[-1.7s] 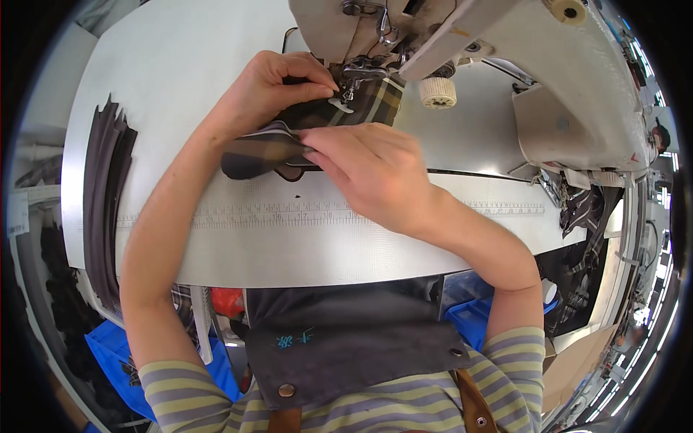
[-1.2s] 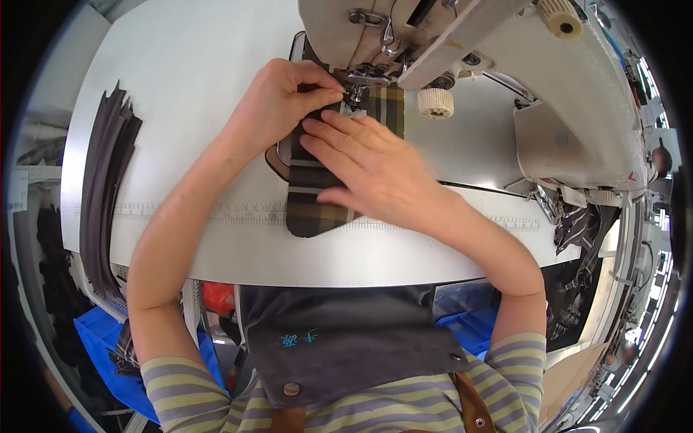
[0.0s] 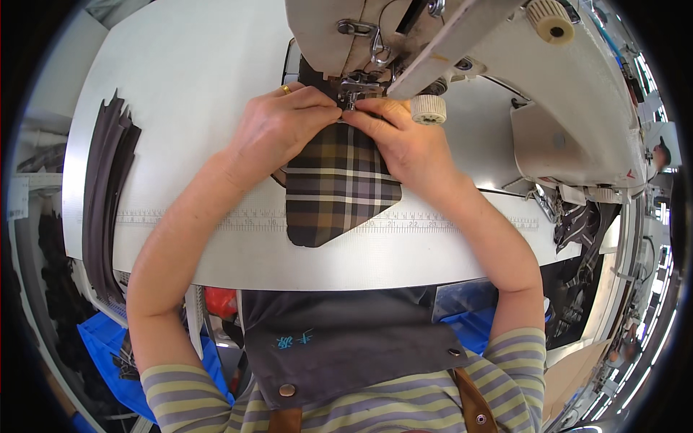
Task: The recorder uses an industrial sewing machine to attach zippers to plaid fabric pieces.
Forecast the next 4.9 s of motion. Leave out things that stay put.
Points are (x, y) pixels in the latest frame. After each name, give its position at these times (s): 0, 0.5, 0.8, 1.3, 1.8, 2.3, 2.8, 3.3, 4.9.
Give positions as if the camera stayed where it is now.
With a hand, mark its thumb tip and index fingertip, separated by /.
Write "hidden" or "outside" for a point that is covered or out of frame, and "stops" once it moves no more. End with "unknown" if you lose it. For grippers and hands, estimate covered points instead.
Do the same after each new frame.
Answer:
plaid fabric panel with zipper: (339, 162) (337, 160) (339, 152) (340, 147) (341, 142) (339, 135) (310, 82) (239, 183) (330, 195)
left hand: (323, 120)/(333, 113) (326, 114)/(333, 110) (325, 107)/(332, 101) (315, 105)/(331, 100) (310, 105)/(328, 99) (308, 6)/outside outside (243, 323)/(264, 295) (330, 144)/(342, 114)
right hand: (374, 135)/(350, 113) (378, 134)/(350, 114) (376, 128)/(353, 107) (373, 125)/(356, 106) (394, 129)/(384, 113) (397, 137)/(390, 117) (400, 128)/(396, 110) (364, 148)/(379, 101) (369, 171)/(355, 161)

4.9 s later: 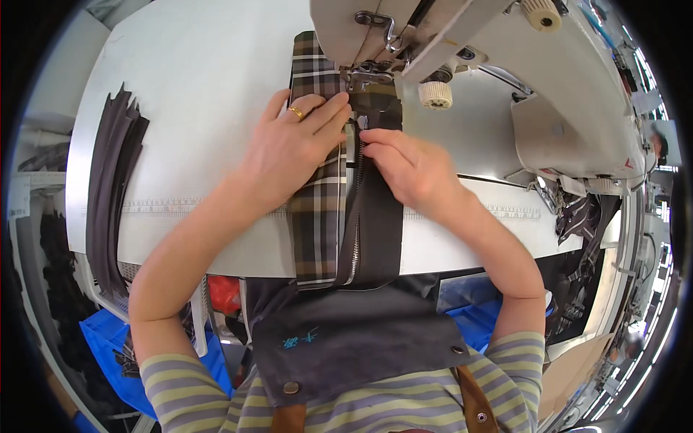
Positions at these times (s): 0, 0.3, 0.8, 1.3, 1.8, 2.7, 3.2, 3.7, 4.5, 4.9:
plaid fabric panel with zipper: (338, 184) (338, 177) (339, 174) (339, 176) (340, 175) (344, 176) (344, 176) (343, 176) (352, 168) (355, 160)
left hand: (337, 135)/(349, 106) (329, 109)/(328, 81) (332, 129)/(336, 106) (334, 127)/(336, 106) (335, 132)/(345, 109) (336, 137)/(343, 115) (332, 132)/(341, 111) (337, 127)/(340, 112) (343, 129)/(340, 116) (117, 151)/(119, 150)
right hand: (375, 161)/(363, 151) (381, 137)/(372, 125) (377, 134)/(369, 120) (381, 128)/(371, 119) (377, 137)/(372, 124) (357, 153)/(357, 122) (357, 153)/(355, 120) (357, 152)/(355, 120) (375, 143)/(367, 115) (370, 145)/(363, 118)

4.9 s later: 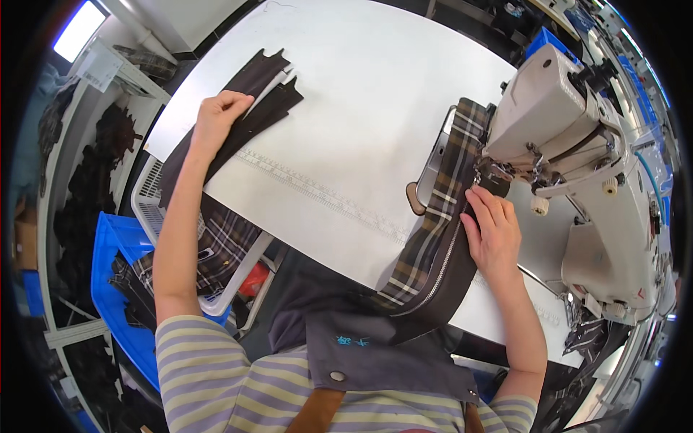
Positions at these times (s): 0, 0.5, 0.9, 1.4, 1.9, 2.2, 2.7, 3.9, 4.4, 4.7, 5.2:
plaid fabric panel with zipper: (449, 222) (449, 223) (448, 222) (439, 224) (437, 229) (438, 229) (446, 238) stops
dark fabric strip: (233, 92) (226, 108) (230, 113) (221, 122) (304, 254) (314, 246) (411, 234) (405, 226) (411, 228) (414, 230) (413, 235)
left hand: (249, 100)/(249, 100) (256, 101)/(253, 101) (260, 103)/(257, 95) (247, 88)/(244, 92) (273, 255)/(326, 246) (315, 235)/(345, 220) (427, 188)/(461, 181) (420, 179)/(453, 177) (426, 186)/(459, 186) stops

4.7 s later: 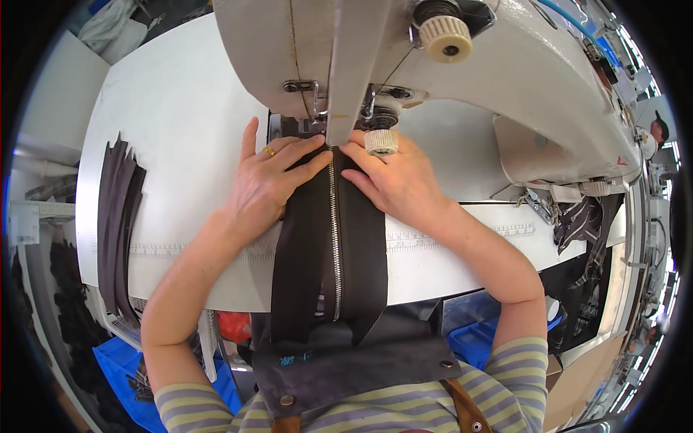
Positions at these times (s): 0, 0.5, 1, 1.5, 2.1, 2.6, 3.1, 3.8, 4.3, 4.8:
left hand: (295, 177)/(325, 155) (292, 179)/(327, 154) (289, 175)/(326, 149) (292, 173)/(327, 147) (276, 168)/(321, 145) (293, 171)/(324, 145) (289, 168)/(327, 144) (290, 177)/(327, 154) (294, 182)/(329, 157) (297, 175)/(328, 148)
right hand: (354, 174)/(350, 150) (351, 175)/(355, 142) (340, 181)/(347, 133) (641, 137)/(640, 136) (653, 172)/(652, 168) (346, 126)/(349, 129) (349, 121)/(349, 126) (340, 136)/(341, 123) (343, 136)/(343, 121) (344, 131)/(350, 122)

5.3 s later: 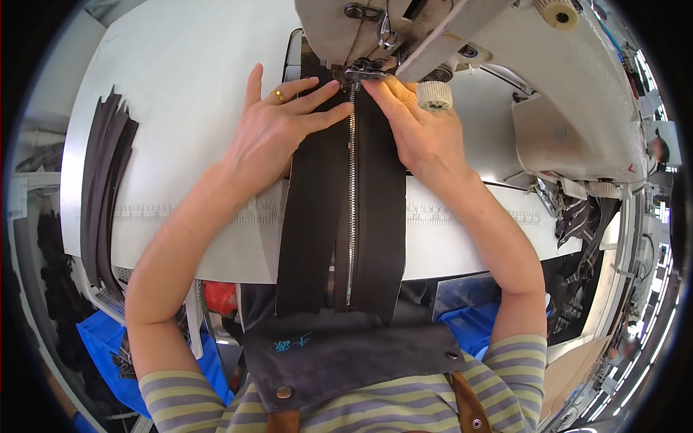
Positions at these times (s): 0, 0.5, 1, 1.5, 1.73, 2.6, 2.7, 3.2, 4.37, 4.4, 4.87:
plaid fabric panel with zipper: (356, 179) (356, 182) (357, 186) (357, 193) (358, 191) (356, 191) (356, 189) (355, 188) (355, 197) (356, 194) (356, 182)
dark fabric strip: (314, 191) (311, 192) (304, 192) (302, 193) (305, 195) (320, 199) (320, 198) (320, 173) (321, 196) (321, 194) (323, 186)
left hand: (300, 126)/(345, 104) (306, 134)/(345, 104) (290, 246)/(317, 239) (279, 251)/(325, 243) (294, 255)/(328, 244) (308, 257)/(326, 240) (308, 257)/(326, 239) (298, 213)/(335, 200) (336, 163)/(341, 116) (336, 161)/(341, 116) (329, 151)/(340, 118)
right hand: (391, 110)/(365, 83) (410, 124)/(389, 111) (402, 271)/(353, 258) (388, 268)/(363, 245) (369, 262)/(357, 239) (357, 285)/(348, 261) (358, 286)/(348, 261) (355, 288)/(339, 258) (357, 291)/(344, 263) (358, 290)/(344, 262) (356, 281)/(346, 250)

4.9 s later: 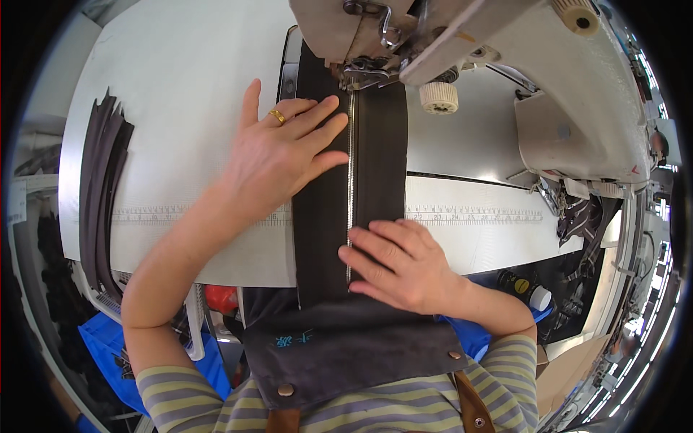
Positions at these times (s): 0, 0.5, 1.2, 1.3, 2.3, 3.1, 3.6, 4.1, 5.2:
plaid fabric panel with zipper: (356, 182) (356, 161) (349, 173) (348, 166) (339, 157) (335, 161) (337, 158) (336, 157) (347, 133)
dark fabric strip: (323, 186) (324, 145) (320, 85) (318, 78) (318, 58) (316, 52) (316, 57) (316, 53) (300, 39)
left hand: (328, 150)/(340, 116) (331, 159)/(344, 118) (327, 153)/(337, 115) (327, 149)/(338, 115) (327, 108)/(332, 93) (301, 90)/(323, 82) (325, 110)/(331, 93) (332, 93)/(331, 88) (336, 91)/(336, 87)
right hand: (357, 282)/(347, 252) (374, 254)/(350, 227) (378, 171)/(349, 152) (382, 147)/(349, 134) (346, 109)/(356, 103) (347, 117)/(316, 95) (429, 151)/(441, 155) (366, 135)/(374, 112) (344, 180)/(337, 162)

